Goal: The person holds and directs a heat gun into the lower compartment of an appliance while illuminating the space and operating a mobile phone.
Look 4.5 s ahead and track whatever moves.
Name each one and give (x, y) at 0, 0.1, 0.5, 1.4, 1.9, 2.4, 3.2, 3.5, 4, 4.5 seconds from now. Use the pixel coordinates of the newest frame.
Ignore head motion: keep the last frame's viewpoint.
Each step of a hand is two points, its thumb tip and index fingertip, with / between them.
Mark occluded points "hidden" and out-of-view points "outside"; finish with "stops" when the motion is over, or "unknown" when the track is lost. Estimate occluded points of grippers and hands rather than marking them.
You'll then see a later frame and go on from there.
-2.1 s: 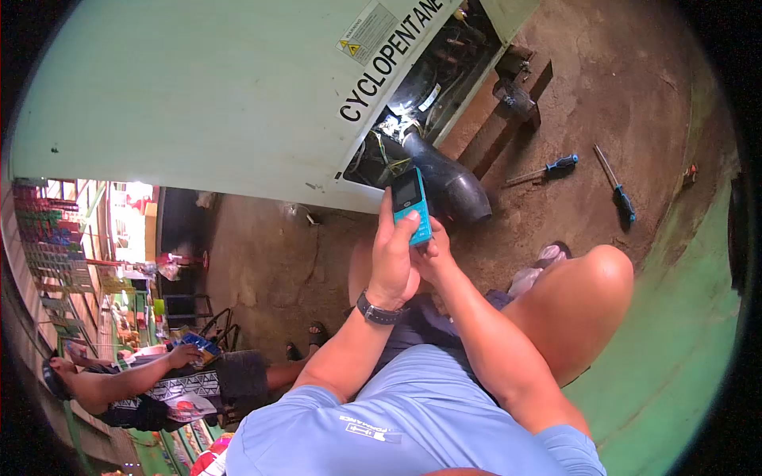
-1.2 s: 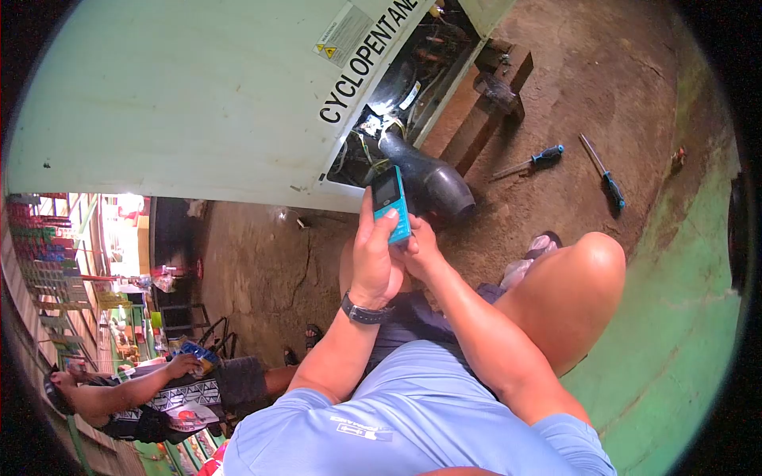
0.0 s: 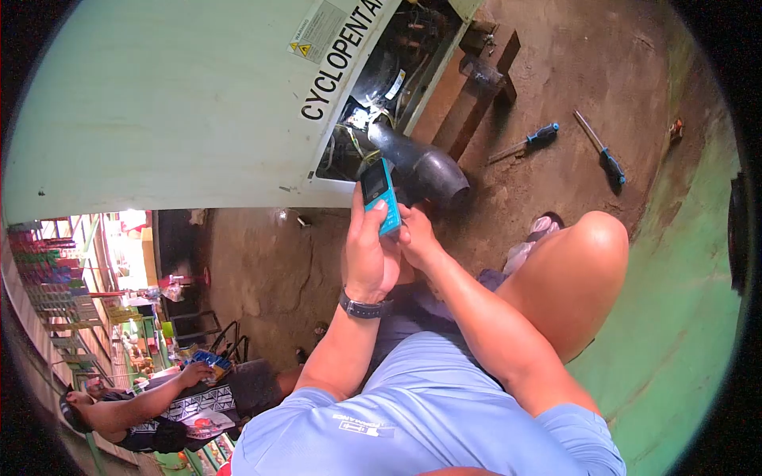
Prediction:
turquoise keypad phone: (380, 195) (381, 197) (386, 201) (385, 203) (385, 204) (387, 202) (368, 204) (360, 211) (358, 214) (370, 211)
black hair dryer (heat gun): (424, 168) (425, 169) (431, 165) (430, 164) (427, 166) (427, 167) (417, 160) (410, 166) (405, 171) (406, 172)
left hand: (379, 203)/(376, 180) (380, 203)/(379, 182) (382, 204)/(386, 190) (377, 205)/(388, 191) (378, 209)/(387, 194) (380, 208)/(388, 194) (365, 210)/(371, 189) (360, 215)/(363, 193) (357, 219)/(362, 194) (366, 218)/(371, 195)
right hand: (383, 213)/(380, 218) (384, 215)/(381, 217) (388, 202)/(384, 216) (387, 198)/(383, 195) (385, 199)/(380, 202) (383, 202)/(379, 200) (381, 220)/(378, 215) (380, 208)/(374, 211) (375, 206)/(368, 209) (375, 206)/(372, 220)

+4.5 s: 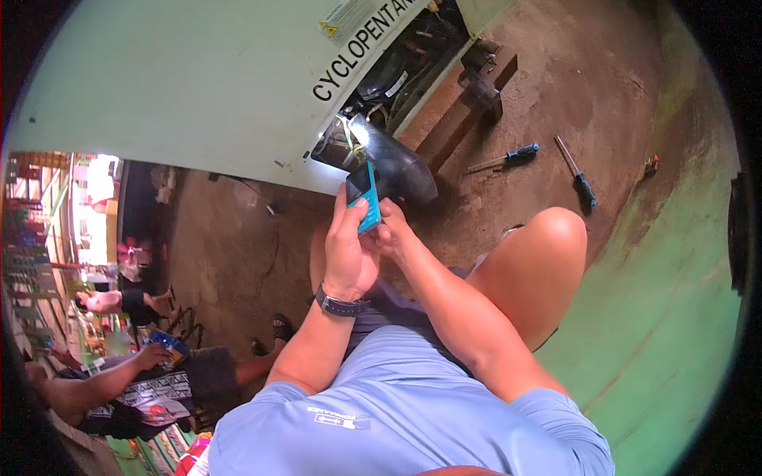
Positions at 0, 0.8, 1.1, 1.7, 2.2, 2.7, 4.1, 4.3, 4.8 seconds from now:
turquoise keypad phone: (364, 195) (351, 185) (351, 184) (349, 178) (343, 182) (334, 187) (335, 191) (337, 189) (342, 190)
black hair dryer (heat gun): (398, 167) (396, 166) (388, 160) (377, 154) (375, 156) (377, 155) (377, 163) (384, 171) (402, 171)
left hand: (361, 202)/(367, 181) (344, 191)/(348, 168) (341, 189)/(350, 165) (338, 183)/(352, 172) (328, 186)/(343, 170) (315, 191)/(334, 178) (317, 193)/(335, 189) (321, 193)/(338, 185) (326, 192)/(346, 181)
right hand: (363, 195)/(358, 209) (345, 218)/(341, 206) (348, 202)/(347, 192) (353, 201)/(361, 179) (348, 206)/(355, 191) (341, 208)/(354, 187) (344, 210)/(357, 190) (344, 211)/(354, 197) (358, 200)/(360, 189)

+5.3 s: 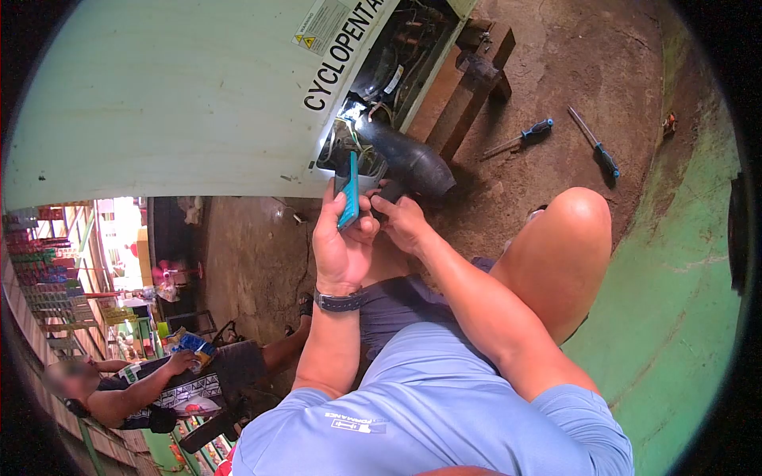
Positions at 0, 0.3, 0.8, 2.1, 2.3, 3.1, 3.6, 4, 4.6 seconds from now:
left hand: (337, 196)/(347, 186) (344, 196)/(352, 178) (351, 194)/(359, 174) (346, 195)/(354, 182) stops
right hand: (375, 196)/(372, 190) (374, 197)/(372, 188) (373, 198)/(369, 190) (367, 197)/(378, 208) (366, 197)/(379, 205) (371, 201)/(376, 205) (378, 196)/(377, 199) (375, 197)/(374, 196) (373, 197)/(374, 191)

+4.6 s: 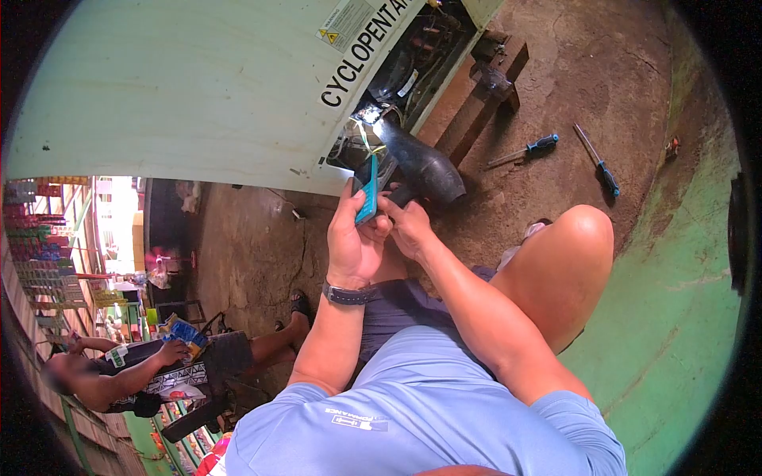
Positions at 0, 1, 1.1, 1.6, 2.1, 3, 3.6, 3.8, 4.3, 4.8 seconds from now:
turquoise keypad phone: (367, 189) (359, 186) (358, 186) (353, 187) (344, 185) stops
black hair dryer (heat gun): (423, 165) (401, 163) (398, 162) (393, 165) (388, 159) (394, 144) stops
left hand: (358, 192)/(366, 180) (350, 192)/(358, 175) (348, 191)/(357, 175) (339, 191)/(352, 174) (331, 191)/(345, 174) (328, 191)/(345, 173) stops
right hand: (380, 198)/(380, 192) (373, 210)/(379, 181) (372, 210)/(379, 181) (367, 208)/(374, 185) (363, 207)/(371, 193) (356, 198)/(375, 189) stops

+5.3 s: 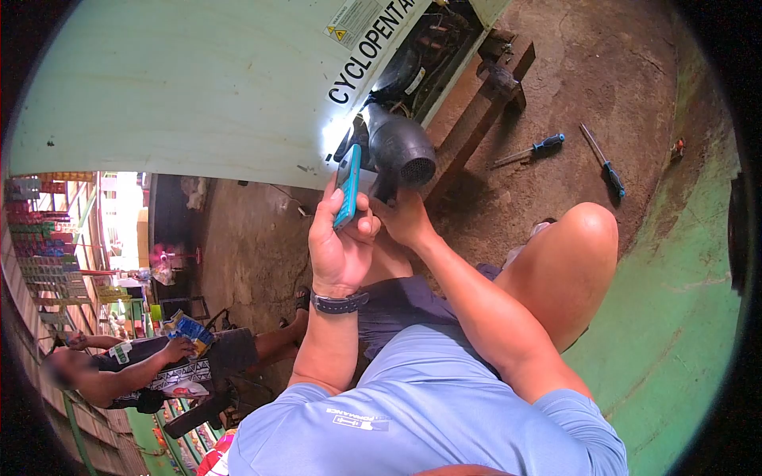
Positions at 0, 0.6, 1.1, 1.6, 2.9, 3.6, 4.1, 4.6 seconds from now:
turquoise keypad phone: (348, 186) (351, 185) (351, 185) (355, 186) (422, 148) (435, 141) (436, 141) (442, 150)
black hair dryer (heat gun): (399, 144) (406, 142) (407, 143) (411, 163) (450, 166) (454, 161) (452, 160) (459, 159)
left hand: (333, 191)/(351, 171) (336, 190)/(356, 172) (337, 190)/(355, 171) (340, 190)/(357, 174) (424, 147)/(418, 142) (442, 133)/(414, 125) (440, 134)/(427, 125) (442, 145)/(435, 136)
right hand: (364, 199)/(379, 187) (368, 196)/(380, 182) (365, 197)/(384, 174) (374, 205)/(378, 197) (413, 167)/(399, 155) (442, 176)/(421, 160) (434, 161)/(404, 144) (449, 169)/(414, 145)

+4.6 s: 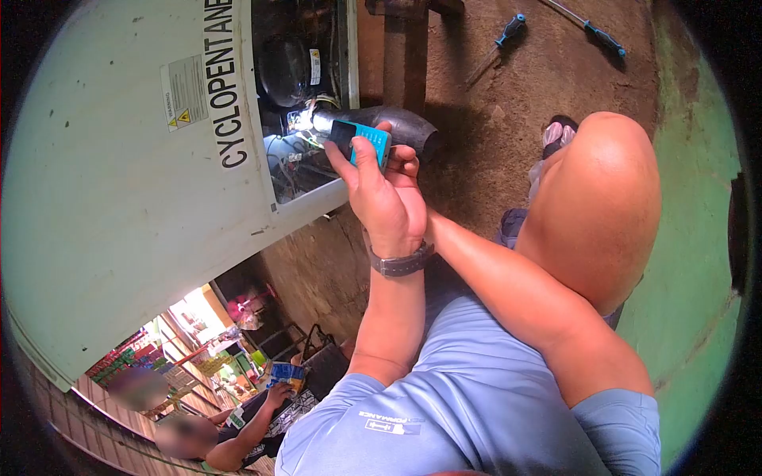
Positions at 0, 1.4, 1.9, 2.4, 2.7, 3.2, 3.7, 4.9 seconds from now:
turquoise keypad phone: (360, 143) (327, 192) (311, 197) (324, 211) (335, 213) (323, 211) (331, 193) (344, 218)
black hair dryer (heat gun): (398, 127) (381, 135) (379, 129) (374, 137) (364, 150) (355, 158) (321, 166) (340, 163)
left hand: (352, 142)/(346, 130) (307, 201)/(319, 178) (288, 212)/(300, 179) (307, 226)/(316, 192) (317, 224)/(325, 195) (303, 229)/(306, 195) (307, 209)/(313, 170) (313, 236)/(323, 191)
right hand: (390, 148)/(343, 142) (364, 197)/(352, 197) (367, 195)/(355, 195) (372, 201)/(365, 204) (366, 220)/(372, 224) (362, 224)/(351, 203) (354, 215)/(346, 191) (349, 218)/(350, 203)

